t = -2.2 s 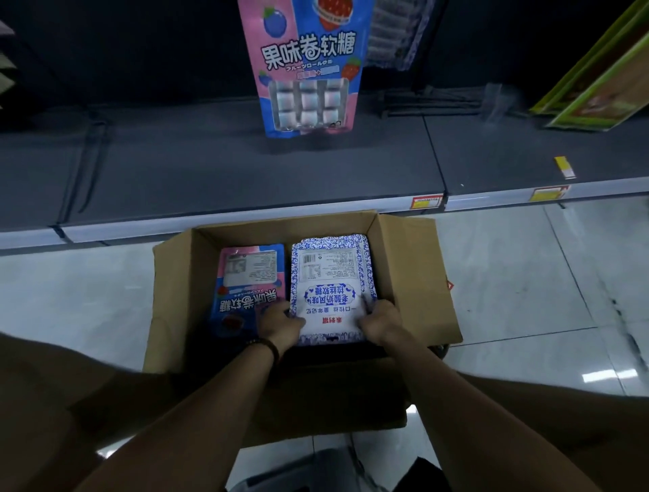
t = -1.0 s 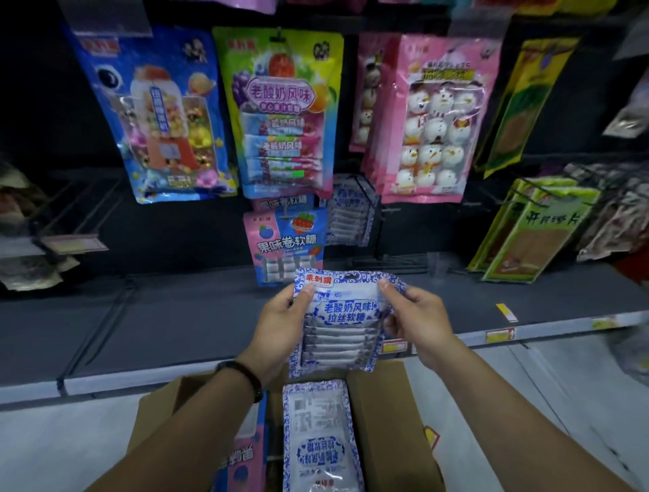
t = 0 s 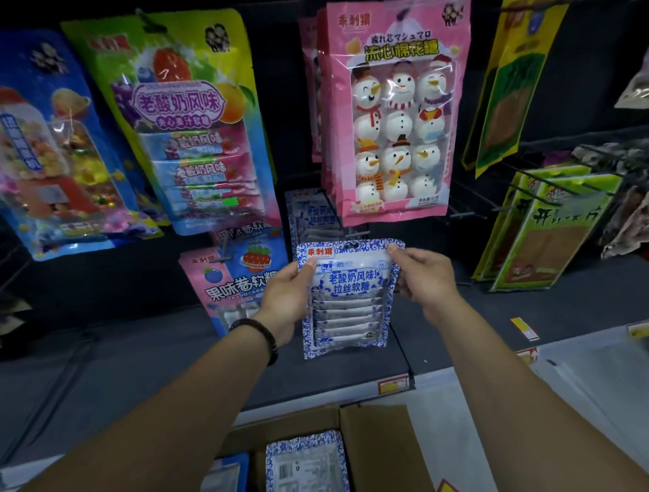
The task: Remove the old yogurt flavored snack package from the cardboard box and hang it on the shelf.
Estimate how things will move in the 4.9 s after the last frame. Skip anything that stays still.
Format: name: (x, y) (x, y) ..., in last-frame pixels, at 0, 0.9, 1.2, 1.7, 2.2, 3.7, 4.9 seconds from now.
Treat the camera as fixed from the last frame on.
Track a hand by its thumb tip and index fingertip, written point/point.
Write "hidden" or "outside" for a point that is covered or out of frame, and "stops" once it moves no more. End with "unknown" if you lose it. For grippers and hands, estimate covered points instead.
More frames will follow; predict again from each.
blue-and-white yogurt snack package: (349, 297) (344, 276) (346, 271) (346, 274) (346, 274) (346, 274) hidden
blue-and-white yogurt snack package: (306, 467) (306, 467) (306, 467) outside outside (255, 472) (359, 291)
left hand: (312, 254)/(295, 259) (311, 243)/(299, 253) (307, 282)/(311, 288) outside outside (224, 433)/(229, 429) (318, 246)/(321, 268)
right hand: (390, 246)/(386, 260) (384, 267)/(380, 283) (362, 328)/(371, 348) outside/(334, 491) outside (299, 420)/(326, 437) (387, 243)/(402, 265)

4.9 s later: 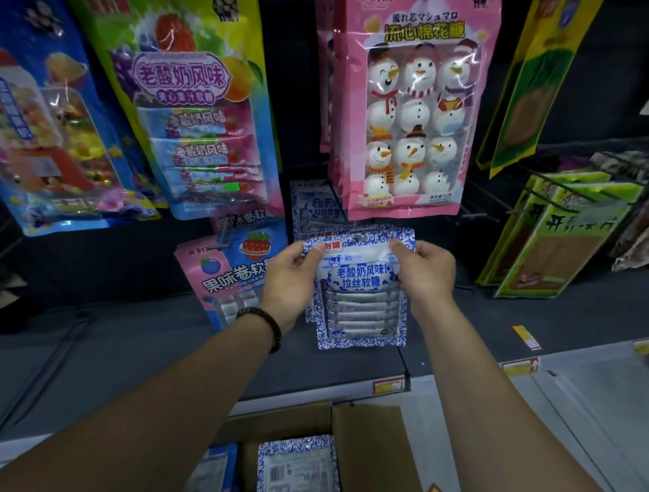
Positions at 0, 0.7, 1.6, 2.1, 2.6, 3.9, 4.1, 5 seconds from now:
blue-and-white yogurt snack package: (360, 289) (350, 281) (342, 284) stops
blue-and-white yogurt snack package: (297, 467) (297, 467) outside outside outside (235, 464) (251, 436) (341, 331)
left hand: (321, 239)/(323, 263) (315, 229)/(296, 233) outside outside outside (143, 441)/(181, 491) (184, 408)/(201, 430) (300, 263)/(302, 268)
right hand: (392, 241)/(407, 264) (378, 247)/(406, 244) (307, 475)/(310, 454) outside outside/(314, 491) (268, 408)/(297, 419) (291, 376)/(295, 388) (365, 298)/(397, 254)

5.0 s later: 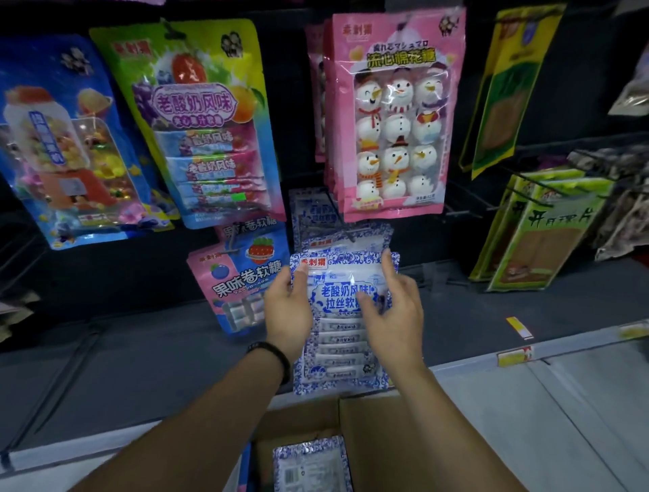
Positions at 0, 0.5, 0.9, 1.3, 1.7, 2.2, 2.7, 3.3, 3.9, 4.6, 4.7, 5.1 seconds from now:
blue-and-white yogurt snack package: (343, 323) (356, 304) (348, 286) (346, 277) (346, 277) (346, 277) (346, 277) (346, 277) (346, 277) (346, 277) hidden hidden
blue-and-white yogurt snack package: (311, 468) (311, 468) (311, 468) (311, 468) outside outside outside (255, 425) (303, 379) (352, 320) (352, 314) (352, 301)
left hand: (303, 262)/(305, 268) (314, 246)/(318, 268) (311, 238)/(309, 270) (291, 314)/(296, 322) outside outside outside (226, 439)/(235, 428) (254, 361)/(261, 348) (324, 253)/(304, 254) (323, 248)/(294, 248) (321, 234)/(303, 243)
right hand: (363, 293)/(390, 251) (357, 275)/(388, 235) (348, 280)/(381, 232) (343, 330)/(352, 312) (329, 478)/(327, 460) (349, 487)/(326, 470) outside/(323, 468) (321, 439)/(274, 400) (321, 330)/(354, 349) (374, 273)/(377, 240) (367, 271)/(378, 235) (367, 262)/(381, 233)

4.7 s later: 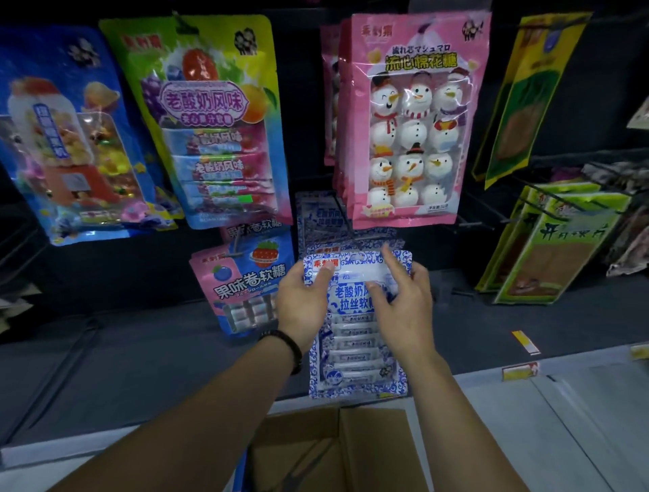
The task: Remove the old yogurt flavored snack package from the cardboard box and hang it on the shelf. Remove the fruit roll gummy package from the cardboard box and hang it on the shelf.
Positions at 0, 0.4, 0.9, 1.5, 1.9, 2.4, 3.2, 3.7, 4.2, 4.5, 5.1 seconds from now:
blue-and-white yogurt snack package: (356, 324) (357, 310) (350, 296) (367, 284) stops
pink-and-blue fruit roll gummy package: (239, 475) (239, 475) (239, 475) (239, 475) outside outside outside (161, 398) (239, 315) (252, 306) (254, 289)
left hand: (329, 254)/(299, 253) (328, 240)/(308, 248) (323, 240)/(305, 256) (210, 461)/(205, 455) outside outside outside (99, 364)/(95, 363) (183, 294)/(187, 292) (197, 270)/(199, 269) (208, 254)/(208, 252)
right hand: (374, 280)/(387, 243) (374, 271)/(390, 241) (353, 291)/(384, 236) (277, 438)/(287, 440) outside outside (202, 466)/(184, 461) (194, 357)/(206, 387) (263, 277)/(264, 304) (272, 256)/(277, 285) (266, 275)/(276, 260)

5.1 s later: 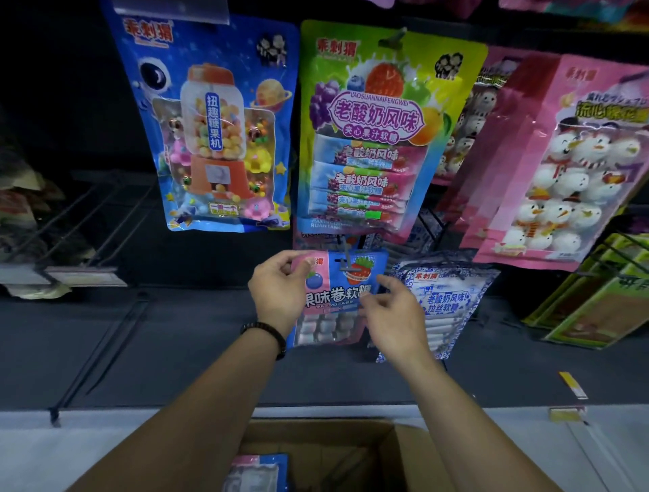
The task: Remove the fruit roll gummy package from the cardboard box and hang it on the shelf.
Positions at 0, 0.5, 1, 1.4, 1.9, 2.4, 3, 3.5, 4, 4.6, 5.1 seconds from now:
pink-and-blue fruit roll gummy package: (335, 297) (337, 290) (342, 280) (342, 280) (342, 280) (342, 280) (342, 280) (342, 280) (342, 280) hidden hidden
pink-and-blue fruit roll gummy package: (256, 475) (256, 475) (256, 475) outside outside outside (265, 459) (288, 410) (340, 327) (340, 311) (336, 305)
left hand: (308, 258)/(310, 257) (290, 282)/(279, 273) (219, 486)/(213, 471) outside outside outside/(223, 452) (248, 373)/(240, 386) (276, 339)/(286, 339) (304, 286)/(309, 294) (312, 267)/(315, 267) (305, 256)/(308, 258)
right hand: (365, 290)/(372, 275) (315, 351)/(318, 351) (288, 472)/(284, 478) outside outside (290, 466)/(281, 477) (353, 376)/(349, 415) (363, 334)/(362, 341) (386, 289)/(385, 302) (379, 282)/(402, 267) (347, 316)/(362, 285)

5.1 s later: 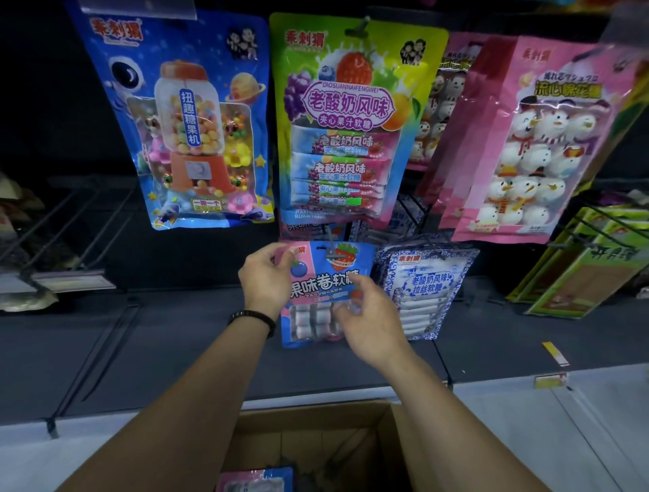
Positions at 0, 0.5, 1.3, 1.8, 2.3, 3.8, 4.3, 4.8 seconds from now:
pink-and-blue fruit roll gummy package: (255, 481) (255, 481) outside outside outside (328, 305) (332, 300) (333, 295)
left hand: (292, 247)/(295, 248) (291, 302)/(274, 286) outside outside outside (299, 269)/(299, 267) (295, 266)/(294, 271) (296, 255)/(298, 265)
right hand: (336, 301)/(349, 271) (323, 374)/(324, 349) outside outside outside/(272, 489) (363, 279)/(362, 296) (369, 272)/(365, 284) (367, 267)/(365, 278)

